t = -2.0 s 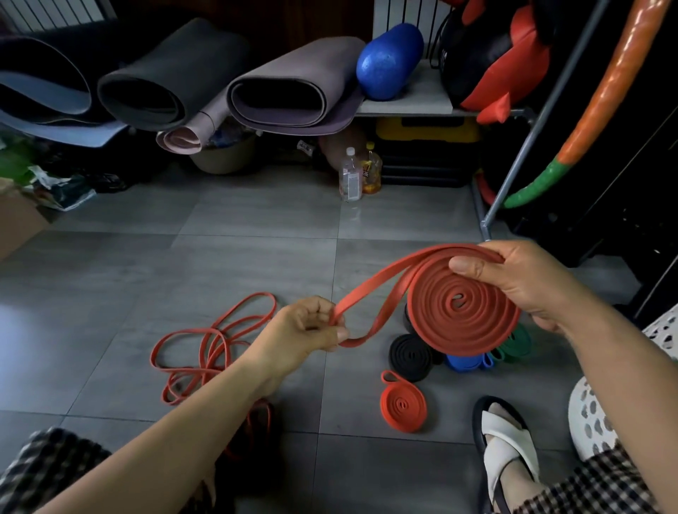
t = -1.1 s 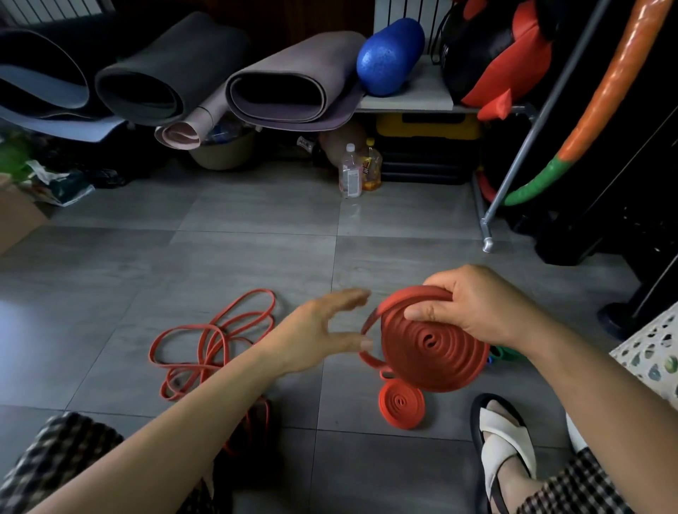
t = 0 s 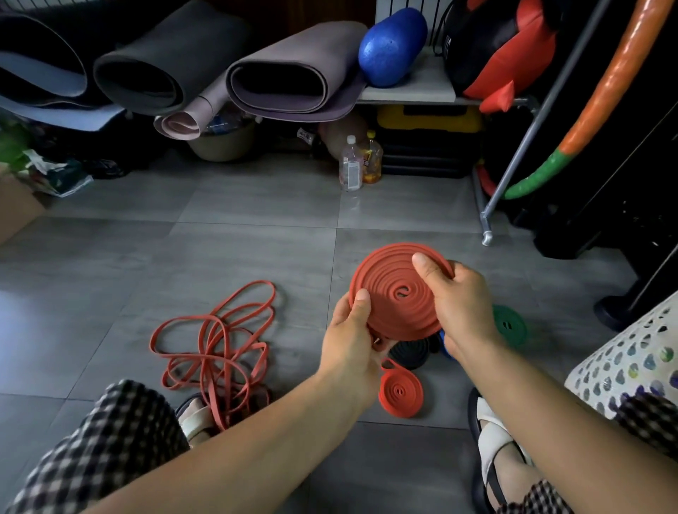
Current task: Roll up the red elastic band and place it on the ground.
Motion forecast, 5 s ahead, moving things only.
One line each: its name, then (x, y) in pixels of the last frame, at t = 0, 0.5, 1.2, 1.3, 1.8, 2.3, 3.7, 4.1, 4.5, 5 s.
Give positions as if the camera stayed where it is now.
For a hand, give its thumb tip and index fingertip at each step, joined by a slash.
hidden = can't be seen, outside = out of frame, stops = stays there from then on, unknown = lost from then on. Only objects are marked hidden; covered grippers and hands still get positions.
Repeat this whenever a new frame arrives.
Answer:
red elastic band: (403, 291) (408, 372) (408, 385) (406, 385) (401, 388) stops
red elastic band: (215, 355) (215, 355) (215, 355) (215, 355) (215, 355) (215, 355) (302, 314) (315, 268) (352, 293) (344, 276)
left hand: (366, 291)/(378, 285) (379, 346)/(380, 348) (387, 374)/(389, 366) (386, 373)/(388, 368) (382, 375)/(380, 357) (385, 378)/(382, 354) (286, 328)/(289, 301) (295, 281)/(309, 291) (333, 293)/(337, 298) (322, 252)/(340, 265)
right hand: (412, 249)/(412, 270) (415, 375)/(423, 371) (407, 401)/(414, 404) (405, 401)/(411, 409) (406, 408)/(416, 417) (409, 414)/(419, 413) (286, 324)/(287, 320) (300, 286)/(287, 272) (329, 295)/(327, 284) (326, 256)/(320, 248)

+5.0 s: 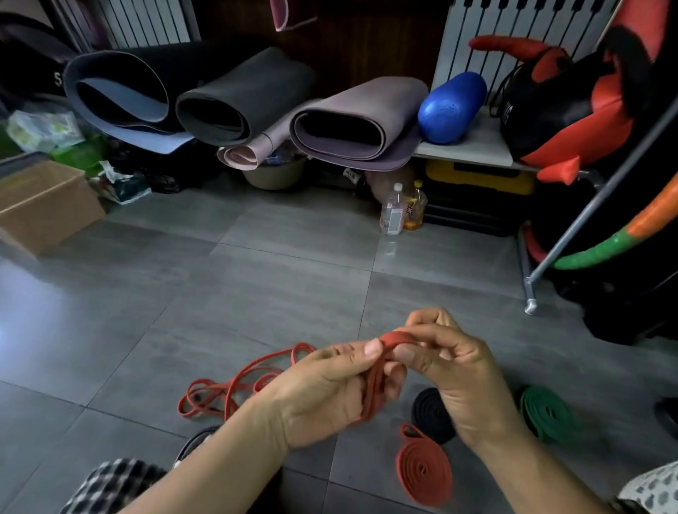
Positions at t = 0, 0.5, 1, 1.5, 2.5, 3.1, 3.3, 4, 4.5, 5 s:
red elastic band: (390, 348) (380, 351) (377, 316) (380, 339) (384, 301) (373, 327) (373, 335) (379, 292) (369, 339) (391, 287)
left hand: (393, 351)/(404, 359) (381, 345)/(365, 359) (378, 288)/(408, 306) (381, 316)/(367, 343) (383, 304)/(378, 299) (372, 325)/(375, 322) (368, 332)/(372, 329) (376, 296)/(374, 291) (370, 336)/(366, 337) (384, 305)/(379, 276)
right hand: (401, 363)/(386, 340) (365, 360)/(359, 330) (381, 307)/(374, 302) (361, 331)/(357, 327) (384, 290)/(377, 289) (365, 322)/(368, 298) (368, 336)/(369, 323) (384, 284)/(381, 280) (360, 345)/(360, 332) (400, 276)/(393, 267)

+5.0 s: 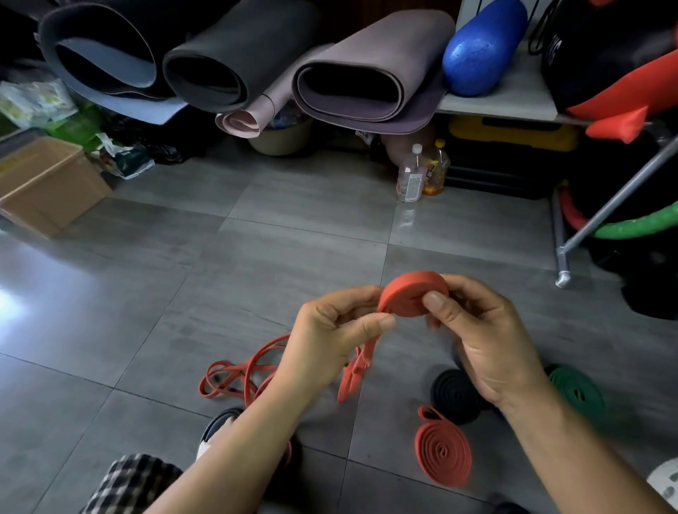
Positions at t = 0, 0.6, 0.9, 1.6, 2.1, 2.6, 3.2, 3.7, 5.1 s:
red elastic band: (413, 295) (396, 335) (399, 323) (392, 297) (403, 340) (417, 340) (417, 315) (398, 343) (414, 309)
left hand: (406, 328)/(400, 293) (390, 339)/(388, 331) (389, 328)/(392, 315) (388, 315)/(391, 293) (401, 349)/(399, 324) (391, 345)/(388, 331) (401, 329)/(400, 310) (392, 333)/(398, 323) (384, 330)/(390, 313)
right hand: (428, 303)/(418, 285) (386, 338)/(383, 321) (403, 321)/(388, 303) (412, 307)/(395, 302) (392, 343)/(382, 321) (409, 340)/(395, 321) (423, 301)/(411, 291) (387, 353)/(386, 337) (419, 311)/(411, 300)

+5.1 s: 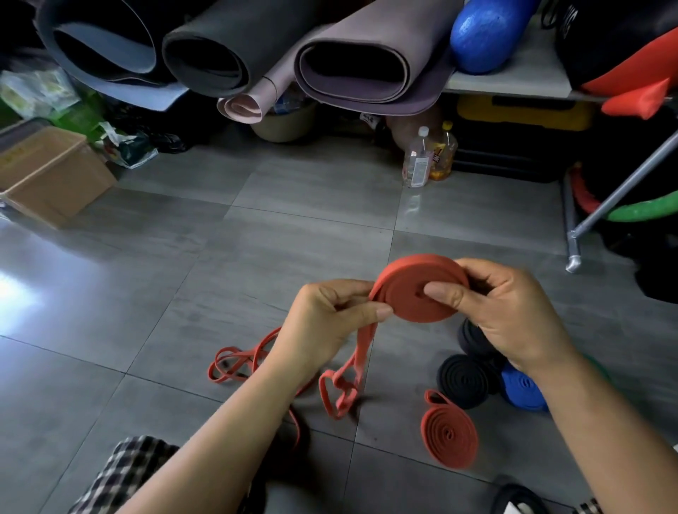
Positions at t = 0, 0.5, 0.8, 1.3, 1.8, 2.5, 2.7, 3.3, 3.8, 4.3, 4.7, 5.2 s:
red elastic band: (421, 289) (426, 280) (389, 286) (411, 311) (420, 297) (412, 292) (413, 292) (405, 317) (417, 295) (402, 286) (417, 312) (429, 291)
left hand: (390, 311)/(396, 294) (379, 284)/(399, 286) (371, 284)/(379, 268) (385, 304)/(380, 295) (381, 296)/(381, 286) (380, 304)/(383, 292) (384, 304)/(391, 293) (387, 311)/(395, 288) (393, 302)/(395, 295) (376, 292)/(386, 286) (385, 313)/(393, 296) (377, 291)/(395, 280)
right hand: (426, 291)/(418, 280) (436, 274)/(427, 270) (399, 297)/(387, 298) (412, 308)/(405, 291) (428, 290)/(425, 286) (406, 280)/(414, 276) (421, 278)/(420, 276) (381, 325)/(386, 294) (419, 282)/(417, 279) (405, 286)/(410, 263) (403, 300)/(405, 290) (432, 273)/(430, 266)

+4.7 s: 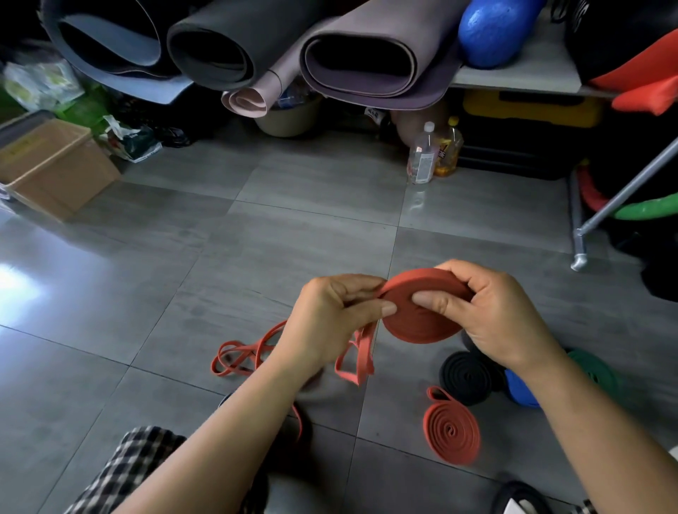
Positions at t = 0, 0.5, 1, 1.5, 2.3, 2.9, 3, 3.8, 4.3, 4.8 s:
red elastic band: (424, 306) (437, 286) (432, 282) (417, 297) (430, 295) (415, 315) (421, 335) (447, 316) (516, 283) (550, 277)
left hand: (391, 308)/(400, 290) (384, 285)/(402, 274) (393, 284)/(402, 279) (394, 298)/(405, 290) (393, 302)/(400, 307) (385, 306)/(397, 299) (395, 316)/(405, 310) (390, 310)/(397, 313) (330, 362)/(337, 354) (274, 295)/(272, 290)
right hand: (411, 295)/(412, 284) (440, 267)/(438, 261) (438, 258)/(432, 257) (436, 283)/(420, 274) (421, 272)/(427, 266) (405, 313)/(407, 268) (395, 325)/(399, 307) (437, 277)/(433, 277) (543, 246)/(509, 241) (575, 228)/(560, 230)

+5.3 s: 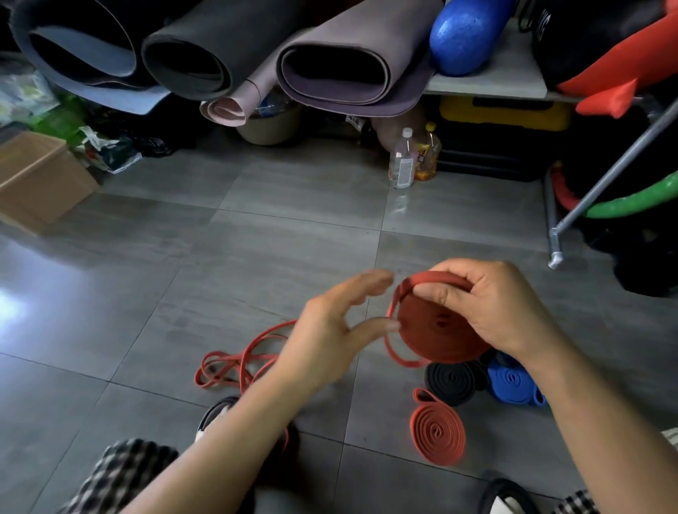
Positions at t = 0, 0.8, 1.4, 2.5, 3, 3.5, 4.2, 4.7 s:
red elastic band: (443, 319) (446, 330) (440, 305) (415, 326) (415, 300) (412, 347) (410, 308) (425, 379)
left hand: (406, 327)/(399, 275) (407, 320)/(410, 319) (396, 303)/(414, 314) (388, 309)/(392, 308) (390, 305)/(410, 305) (395, 328)/(398, 335) (383, 308)/(391, 307) (398, 340)/(397, 343)
right hand: (413, 287)/(409, 284) (416, 294)/(413, 294) (437, 254)/(438, 261) (402, 307)/(401, 295) (421, 268)/(422, 274) (399, 335)/(396, 318) (423, 290)/(418, 299) (412, 345)/(414, 338)

